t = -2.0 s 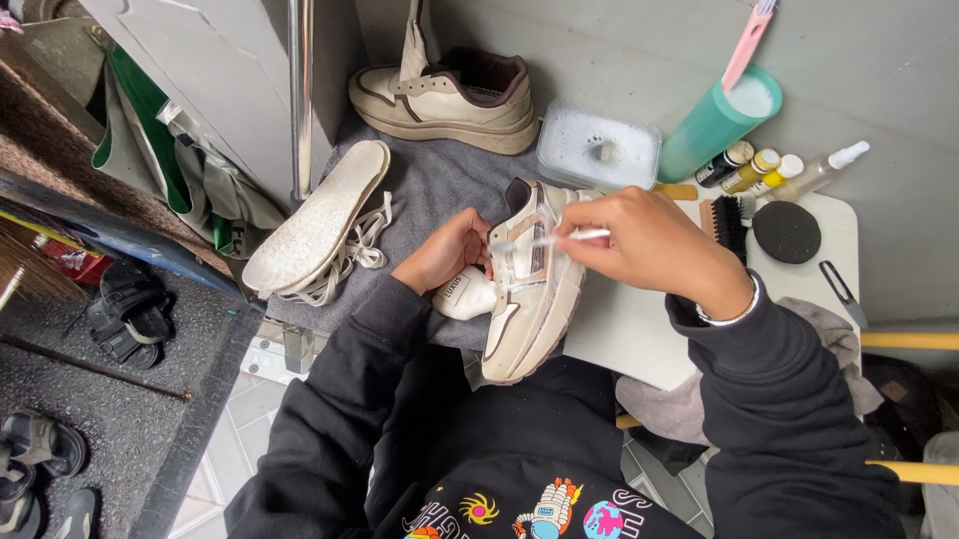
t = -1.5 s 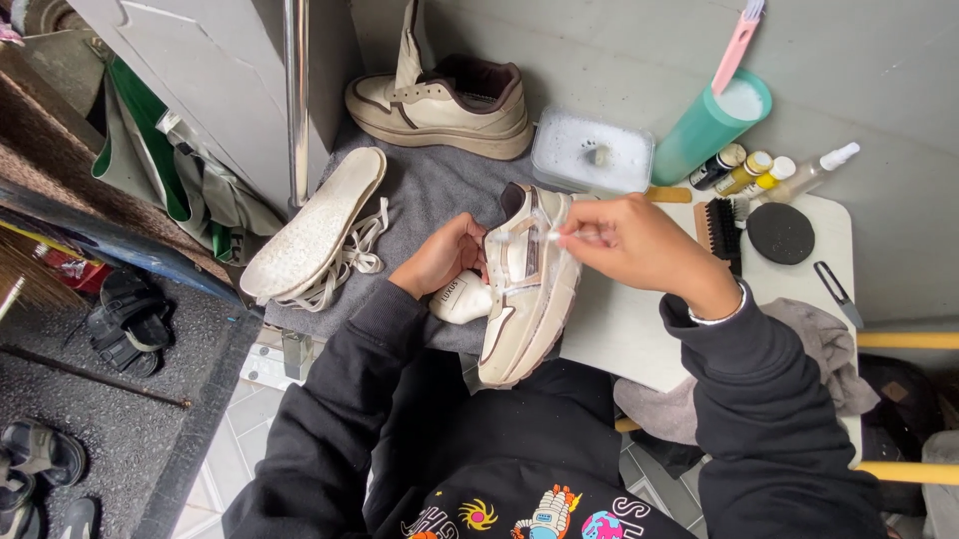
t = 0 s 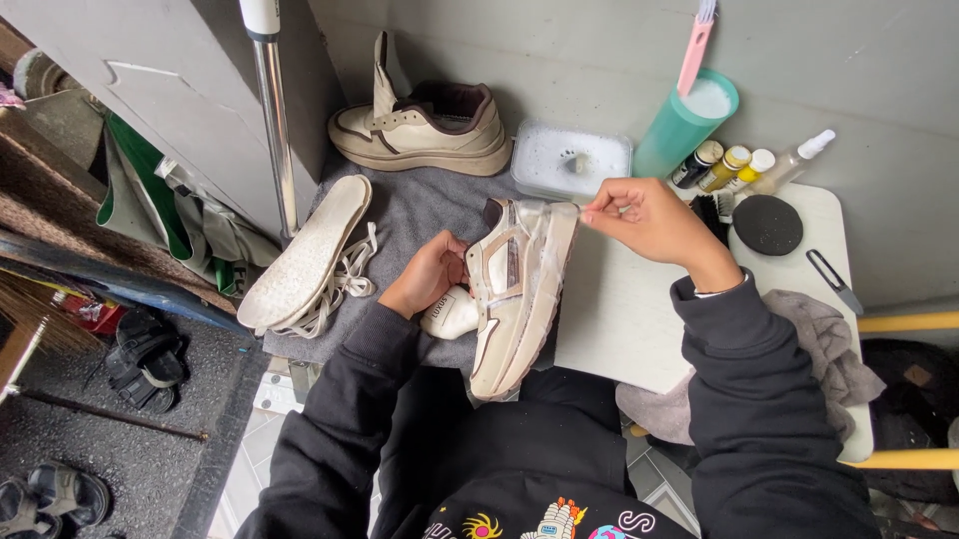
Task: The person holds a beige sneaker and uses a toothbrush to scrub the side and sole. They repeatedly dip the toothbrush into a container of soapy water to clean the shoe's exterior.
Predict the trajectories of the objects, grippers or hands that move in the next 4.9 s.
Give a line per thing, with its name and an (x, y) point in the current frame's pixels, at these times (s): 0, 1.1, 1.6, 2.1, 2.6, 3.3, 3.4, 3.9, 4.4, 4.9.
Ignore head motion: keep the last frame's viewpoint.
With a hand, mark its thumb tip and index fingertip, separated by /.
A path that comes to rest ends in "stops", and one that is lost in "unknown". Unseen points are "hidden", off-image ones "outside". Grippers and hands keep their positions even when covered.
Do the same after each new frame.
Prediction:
clear and white toothbrush: (578, 211) (608, 182) (569, 265) (582, 259) (591, 273) (580, 227) (576, 229) (571, 239) (555, 248) (558, 251)
right hand: (586, 218)/(586, 217) (618, 193)/(615, 182) (587, 270)/(584, 270) (600, 271)/(597, 268) (606, 278)/(604, 276) (590, 234)/(588, 232) (586, 237)/(585, 234) (580, 249)/(580, 251) (555, 252)/(558, 257) (563, 258)/(565, 263)

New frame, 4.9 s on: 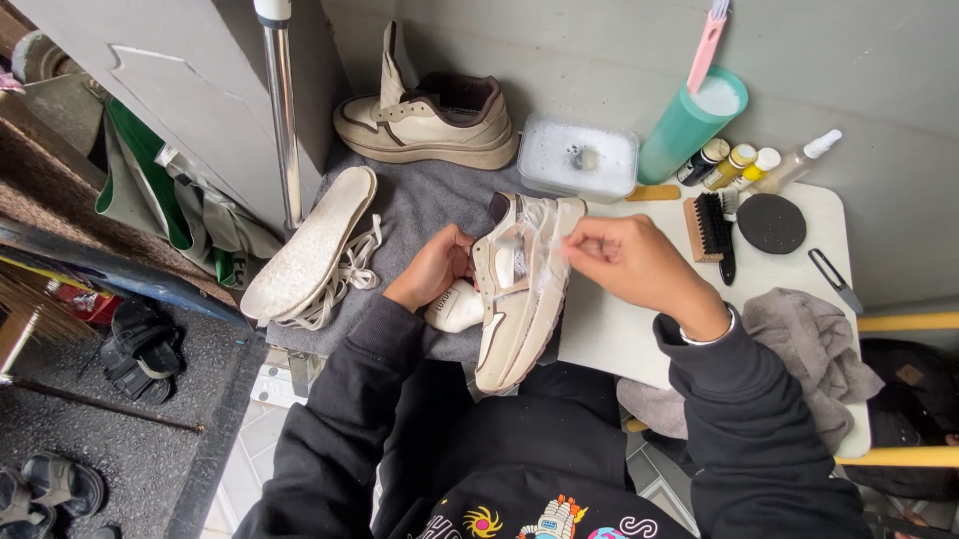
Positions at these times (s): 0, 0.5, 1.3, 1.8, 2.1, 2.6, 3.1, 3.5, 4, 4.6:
clear and white toothbrush: (566, 247) (575, 295) (594, 306) (598, 309) (601, 305) (605, 268) (616, 227) (614, 239) (605, 277) (578, 328)
right hand: (571, 254)/(573, 259) (592, 304)/(590, 313) (607, 321)/(606, 327) (608, 316)/(607, 315) (616, 314)/(615, 313) (622, 274)/(622, 272) (628, 236)/(628, 230) (626, 247)/(627, 244) (624, 290)/(621, 289) (602, 335)/(600, 344)

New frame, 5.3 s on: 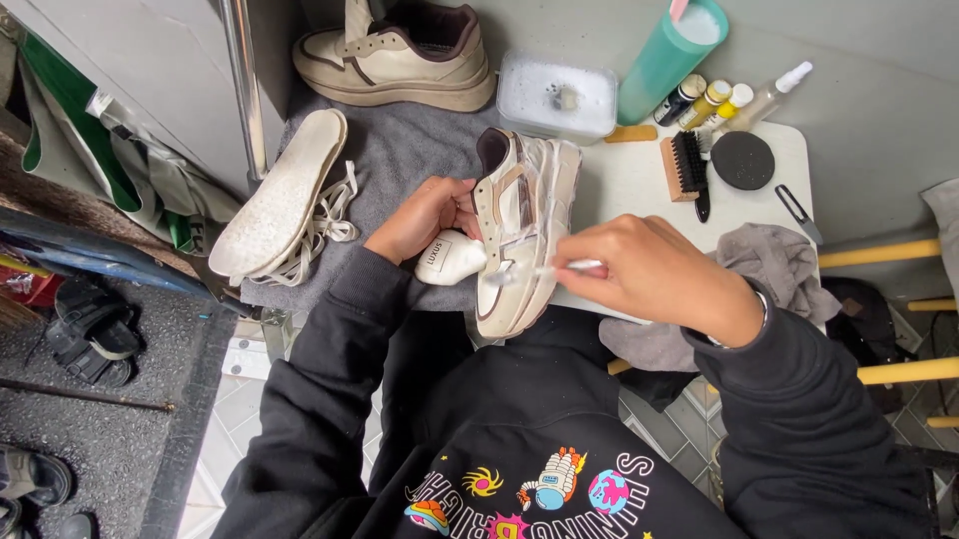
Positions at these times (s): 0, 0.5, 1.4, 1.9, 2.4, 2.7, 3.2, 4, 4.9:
clear and white toothbrush: (548, 269) (531, 226) (541, 208) (595, 102) (597, 102) (601, 100) (571, 241) (585, 282) (589, 316)
left hand: (475, 182)/(492, 218) (475, 182)/(489, 219) (474, 182)/(484, 221) (465, 184)/(482, 220) (465, 182)/(481, 220) (465, 183)/(480, 218) (467, 184)/(482, 219) (500, 184)/(493, 238) (494, 183)/(493, 229)
right hand: (569, 272)/(554, 274) (549, 233)/(542, 234) (555, 212)/(553, 214) (610, 112)/(608, 107) (610, 110)/(611, 105) (621, 116)/(621, 109) (593, 248)/(586, 246) (604, 287)/(609, 302) (603, 326)/(614, 340)

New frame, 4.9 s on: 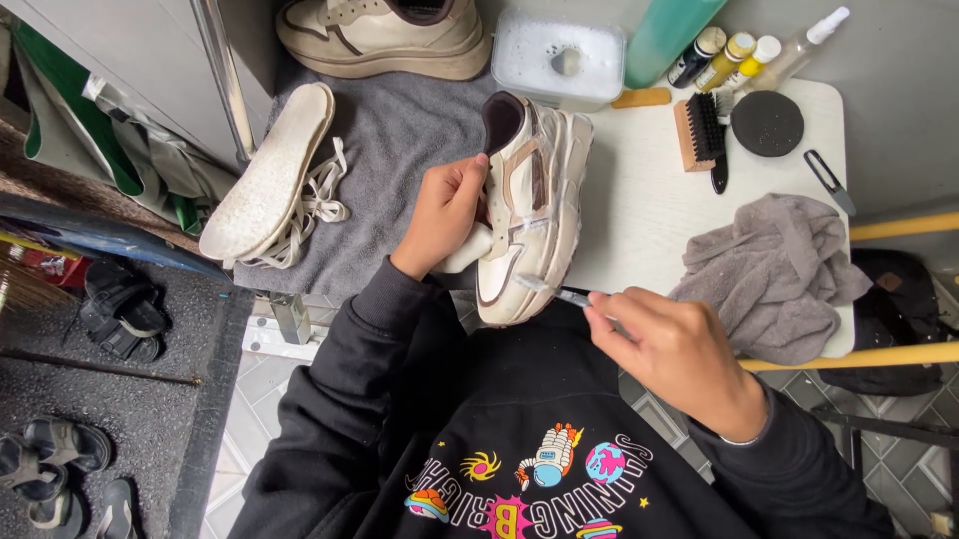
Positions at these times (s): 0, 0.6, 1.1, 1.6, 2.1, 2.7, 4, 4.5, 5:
beige sneaker with brown trim: (530, 210) (524, 209) (513, 209) (513, 207) (507, 305) (504, 279) (515, 207) stops
clear and white toothbrush: (578, 299) (569, 309) (587, 274) (599, 253) (570, 340) (587, 301) (612, 109) (609, 112) (592, 120)
left hand: (481, 157)/(481, 207) (467, 157)/(472, 202) (458, 160)/(465, 204) (458, 161)/(468, 207) (459, 259)/(452, 304) (452, 227)/(450, 273) (466, 157)/(480, 206) stops
right hand: (593, 310)/(605, 325) (584, 315)/(598, 335) (595, 288)/(606, 303) (611, 259)/(620, 273) (581, 350)/(586, 352) (595, 311)/(600, 314) (628, 119)/(627, 118) (624, 118)/(620, 120) (608, 131)/(608, 126)

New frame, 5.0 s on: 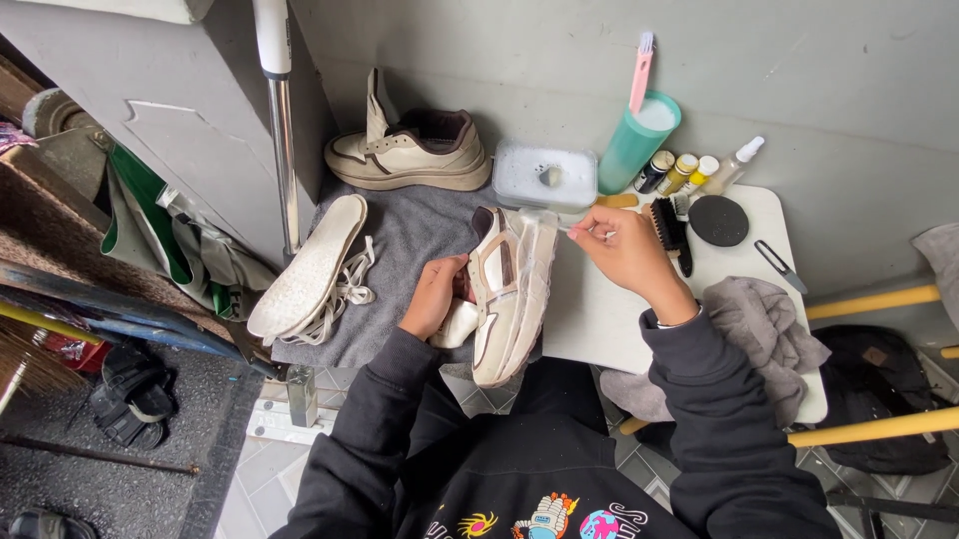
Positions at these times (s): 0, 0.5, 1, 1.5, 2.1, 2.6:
clear and white toothbrush: (568, 229) (547, 222) (555, 220) (561, 233) stops
right hand: (581, 237)/(581, 233) (558, 228)/(558, 228) (568, 226)/(569, 225) (570, 237)/(569, 234) stops

